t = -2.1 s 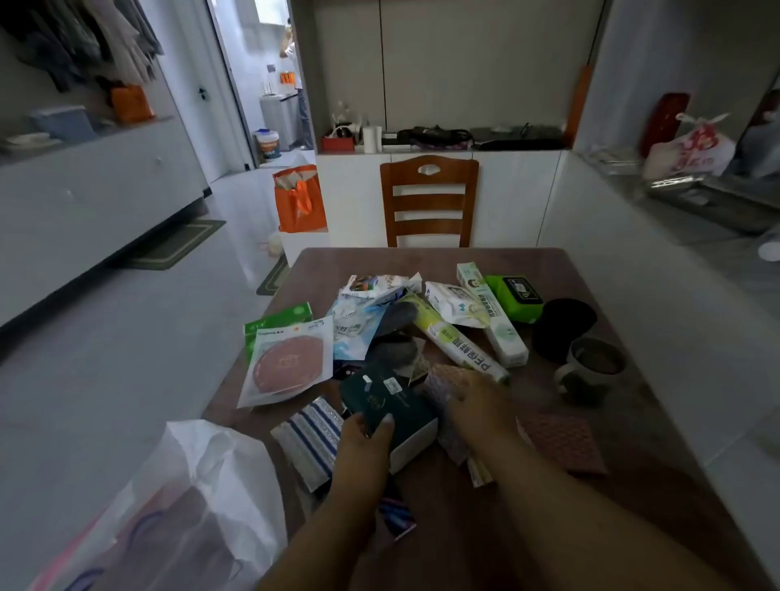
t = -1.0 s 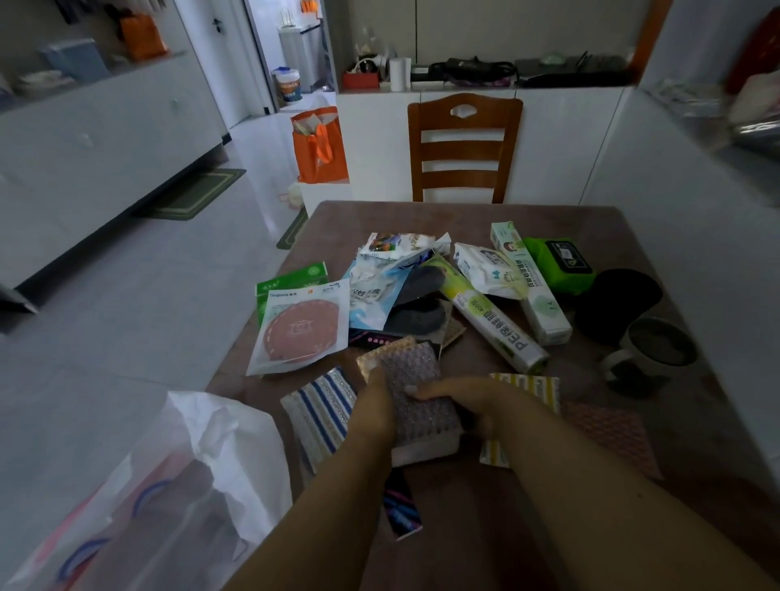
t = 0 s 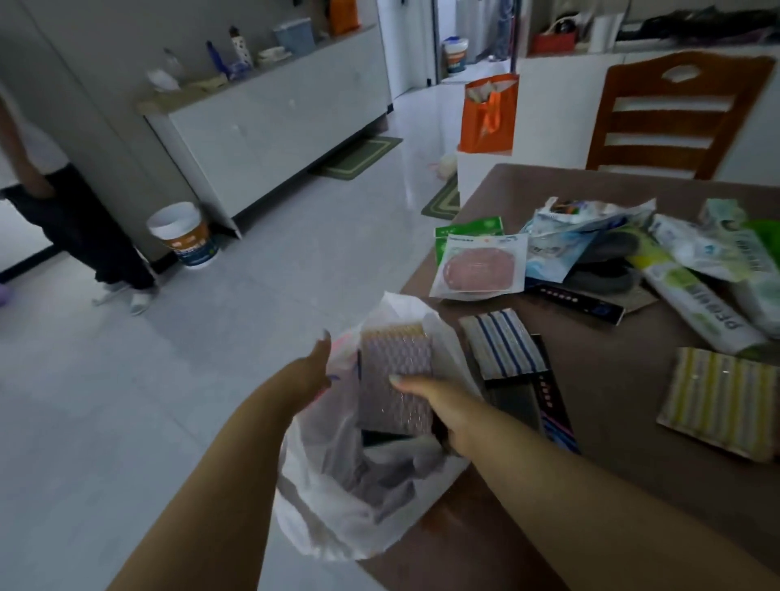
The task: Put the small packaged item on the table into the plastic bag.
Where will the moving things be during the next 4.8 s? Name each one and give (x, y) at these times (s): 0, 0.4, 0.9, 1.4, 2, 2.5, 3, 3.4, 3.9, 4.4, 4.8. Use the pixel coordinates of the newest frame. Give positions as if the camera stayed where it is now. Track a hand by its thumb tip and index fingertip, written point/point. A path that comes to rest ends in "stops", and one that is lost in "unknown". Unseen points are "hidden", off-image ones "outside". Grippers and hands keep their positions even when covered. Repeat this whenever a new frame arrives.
white plastic shopping bag: (366, 451) (387, 441) (387, 370) (387, 370) (387, 370) (387, 370) (387, 370) (387, 370) (387, 370) (387, 370) (417, 420)
dark green box: (395, 420) (376, 366) stops
purple scouring sponge: (396, 381) (417, 381) stops
orange scouring sponge: (394, 331) (416, 343) stops
blue striped sponge: (503, 345) (497, 343) (570, 334) (572, 329) (565, 323) (578, 338) (557, 333) (535, 368) (666, 290) (548, 297) (572, 313)
yellow striped sponge: (721, 402) (721, 402) (721, 402) (692, 396) (633, 376) (561, 319) (522, 309) (501, 313) (513, 336) (512, 355) (521, 367)
pink scouring sponge: outside outside outside outside (772, 416) (544, 290) (504, 279) (484, 282) (500, 296) (492, 303) (511, 308)
black insole pack: (534, 402) (534, 402) (534, 402) (534, 402) (534, 402) (534, 402) (534, 402) (529, 414) (673, 359) (549, 386) (557, 411)
left hand: (330, 340)/(335, 368) (393, 266)/(403, 314) (544, 295)/(546, 306) (615, 336)/(593, 349) (616, 349)/(602, 352) (552, 273)/(547, 274) (511, 261)/(499, 259) (489, 264)/(479, 270) (508, 277)/(499, 280) (477, 261)/(485, 293) (434, 315)/(426, 318)
right hand: (386, 377)/(387, 377) (513, 324)/(525, 336) (590, 370)/(601, 386) (722, 379)/(724, 383) (766, 382)/outside (583, 318)/(592, 343) (556, 327)/(603, 344) (530, 367)/(551, 361) (654, 303)/(640, 282) (538, 307)/(530, 301) (570, 329)/(546, 310)

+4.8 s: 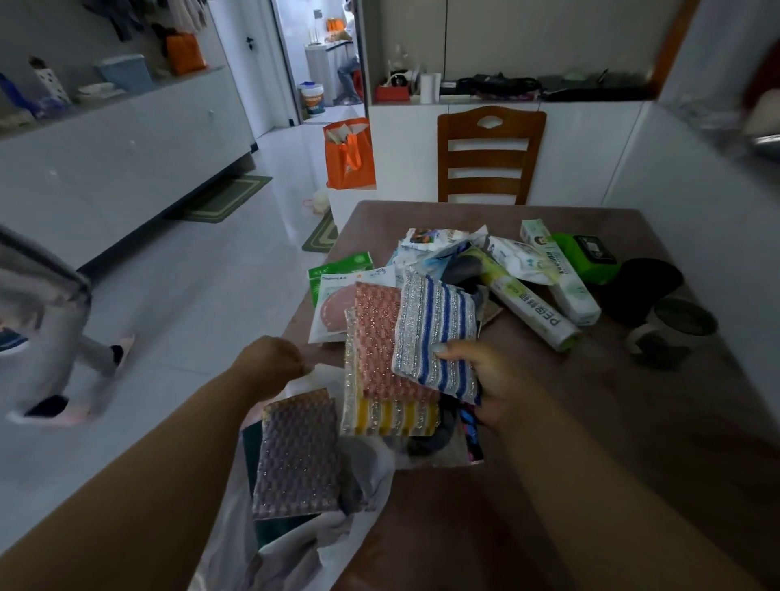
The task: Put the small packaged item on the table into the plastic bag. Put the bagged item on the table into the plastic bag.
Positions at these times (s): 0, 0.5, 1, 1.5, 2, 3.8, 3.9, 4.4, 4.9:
white plastic shopping bag: (305, 487) (238, 565) (246, 520) (360, 442) (458, 428) (465, 413) stops
blue striped sponge: (436, 338) (305, 403) (410, 416) stops
yellow striped sponge: (390, 408) (267, 509) outside outside outside hidden hidden hidden hidden
pink scouring sponge: (383, 344) (251, 439) (314, 422) (363, 410) (363, 410) (363, 410) (363, 410) hidden hidden
black insole pack: (441, 433) (344, 496) (470, 440) stops
white packet with pink round mat: (344, 305) (344, 305) (344, 305) (344, 305) (344, 305) (371, 280) (379, 280) (356, 285) (349, 270)
flat green packet: (339, 267) (339, 267) (339, 267) (339, 267) (339, 267) (373, 328) (378, 330) (362, 281) (353, 268)
light blue disposable glove packet: (427, 258) (427, 258) (427, 258) (427, 258) (427, 258) (438, 224) (450, 197) (404, 303) (394, 298)
white packet with green mat: (441, 249) (441, 249) (441, 249) (441, 249) (441, 249) (441, 249) (441, 249) (441, 249) (426, 245)
left hand: (309, 365)/(302, 370) (218, 368)/(226, 422) (194, 330)/(227, 377) (299, 287)/(324, 332) (435, 288)/(440, 303) (358, 295)/(360, 291) (365, 293)/(367, 291) (382, 291)/(392, 297) (376, 291)/(383, 294)
right hand: (427, 360)/(408, 343) (278, 433)/(284, 414) (289, 374)/(321, 355) (484, 356)/(500, 378) (537, 359)/(551, 310) (466, 184)/(456, 183) (478, 151)/(469, 145) (442, 279)/(442, 282) (455, 246)/(448, 233)

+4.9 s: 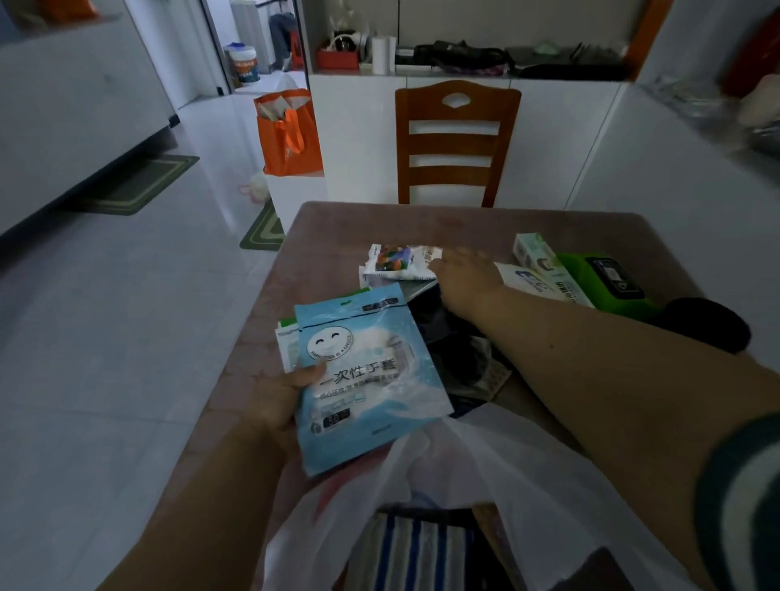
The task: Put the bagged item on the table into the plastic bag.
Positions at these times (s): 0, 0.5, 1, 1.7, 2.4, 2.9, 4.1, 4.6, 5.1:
white plastic shopping bag: (469, 512) (469, 512) (469, 512) (469, 512) (469, 512) (469, 512) (412, 547) (394, 564) (425, 494)
white packet with pink round mat: (289, 345) (257, 346) (255, 331) (212, 350) hidden hidden hidden hidden hidden
flat green packet: (299, 317) (262, 318) (261, 320) (219, 340) hidden hidden hidden hidden outside
light blue disposable glove packet: (363, 375) (343, 370) (319, 399) (287, 408) (333, 432) (352, 376) outside (563, 571) (493, 444)
white packet with green mat: (402, 280) (395, 231) (343, 380) (301, 389) (273, 347) (397, 354) outside hidden hidden
black insole pack: (436, 319) (436, 319) (413, 326) (395, 342) (347, 345) (374, 253) (583, 563) (472, 525) (385, 495)
black insole pack: (461, 366) (461, 366) (461, 366) (408, 393) (322, 375) (316, 302) outside (427, 585) (379, 523)
left hand: (336, 370)/(347, 368) (310, 361)/(324, 357) (316, 375)/(314, 365) (268, 384)/(273, 362) (293, 345)/(327, 355) (320, 291)/(332, 281) outside outside outside
right hand: (445, 283)/(433, 262) (440, 218)/(448, 219) (433, 358)/(440, 332) (426, 415)/(421, 343) (341, 409)/(353, 362) (399, 243)/(410, 269) outside unknown

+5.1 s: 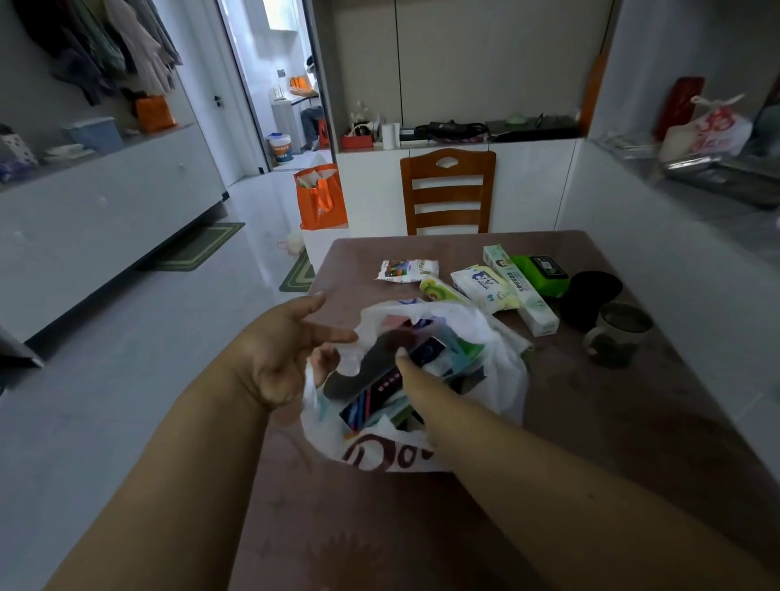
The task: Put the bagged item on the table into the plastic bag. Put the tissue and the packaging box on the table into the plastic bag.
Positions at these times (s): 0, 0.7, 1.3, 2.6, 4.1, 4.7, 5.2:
white plastic shopping bag: (414, 390) (443, 394) (443, 394) (443, 394) (443, 394) (443, 394) (423, 382)
light blue disposable glove packet: (448, 347) (455, 383) stops
black insole pack: (384, 390) (410, 398) stops
brown glitter sponge: hidden hidden (441, 323) (422, 271) (435, 207) (443, 376) (397, 362)
white and yellow baby wipes pack: (485, 288) (485, 288) (479, 289) (453, 264) (480, 223) (500, 381) (440, 375)
left hand: (328, 296)/(364, 342) (393, 198)/(386, 238) (432, 313)/(420, 307) (407, 244)/(419, 257) (422, 198)/(431, 194) (388, 279)/(394, 318) (357, 335)/(368, 326)
right hand: (395, 346)/(406, 382) (493, 239)/(502, 261) (466, 279)/(490, 268) (449, 250)/(443, 256) (484, 196)/(463, 197) (503, 362)/(483, 354) (436, 349)/(429, 346)

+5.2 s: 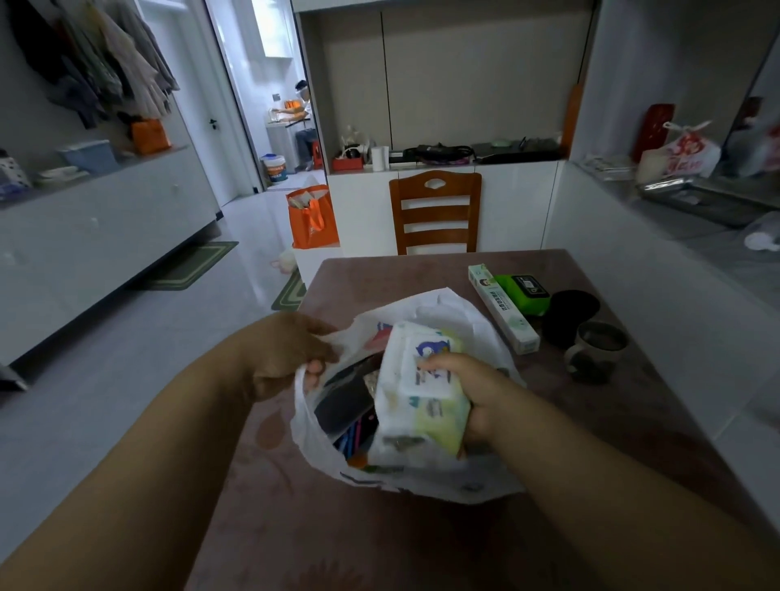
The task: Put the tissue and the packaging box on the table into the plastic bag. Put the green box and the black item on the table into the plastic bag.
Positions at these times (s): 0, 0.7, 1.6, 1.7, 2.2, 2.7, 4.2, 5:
white plastic shopping bag: (408, 402) (426, 396) stops
white and yellow baby wipes pack: (420, 396) (408, 350) stops
green wipes pack with black lid: (524, 294) (524, 294) (517, 289) (518, 290) (514, 283) (454, 291) (415, 376) (417, 418)
black bundled item: (569, 316) (569, 316) (569, 316) (569, 316) (569, 316) (569, 316) (470, 366) (461, 371)
left hand: (333, 359)/(345, 350) (370, 253)/(362, 286) (433, 258)/(447, 280) (433, 262)/(449, 283) (440, 271)/(453, 292) (459, 266)/(464, 272) (419, 335)/(436, 341) (392, 333)/(400, 297)
right hand: (413, 371)/(406, 368) (446, 305)/(453, 323) (509, 284)/(529, 284) (507, 287)/(533, 285) (521, 266)/(531, 262) (520, 264)/(546, 260) (443, 329)/(446, 325) (460, 281)/(497, 304)

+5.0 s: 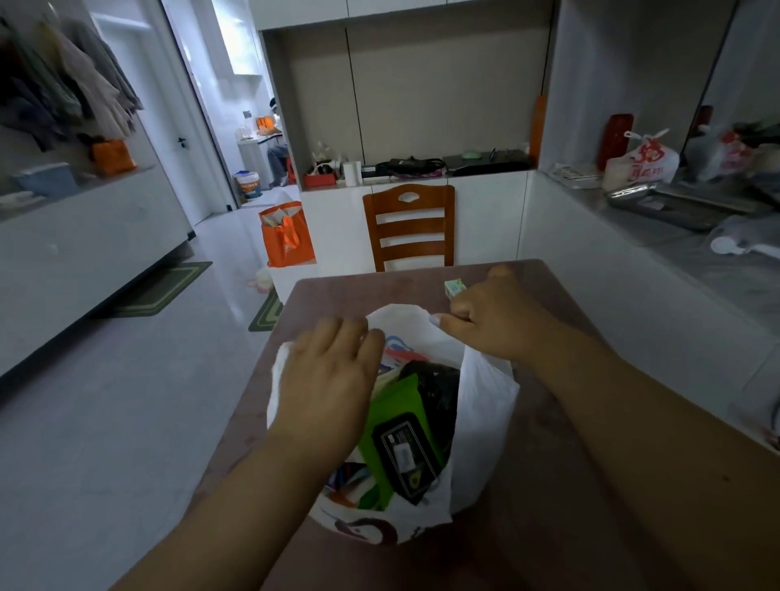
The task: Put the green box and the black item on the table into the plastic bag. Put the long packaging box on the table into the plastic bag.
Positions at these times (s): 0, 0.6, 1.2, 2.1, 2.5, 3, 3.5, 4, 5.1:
white and green cling film roll: hidden hidden (407, 335) (387, 274) (373, 237) (396, 370) (414, 460) (407, 439) (364, 307)
long white and green box: (458, 292) (458, 292) (458, 292) (411, 259) (416, 224) (459, 363) (467, 396) (456, 387) (361, 348)
left hand: (361, 373)/(368, 333) (368, 267)/(360, 297) (380, 320)/(370, 333) (379, 252)/(392, 261) (360, 182)/(386, 194) (386, 292)/(416, 305) (407, 354)/(430, 362) (354, 345)/(368, 364) (198, 267)/(270, 296)
right hand: (433, 309)/(473, 333) (431, 271)/(441, 289) (426, 371)/(437, 364) (424, 274)/(418, 282) (389, 194)/(390, 226) (413, 332)/(404, 334) (445, 340)/(420, 355) (445, 353)/(421, 350) (403, 406)/(406, 282)

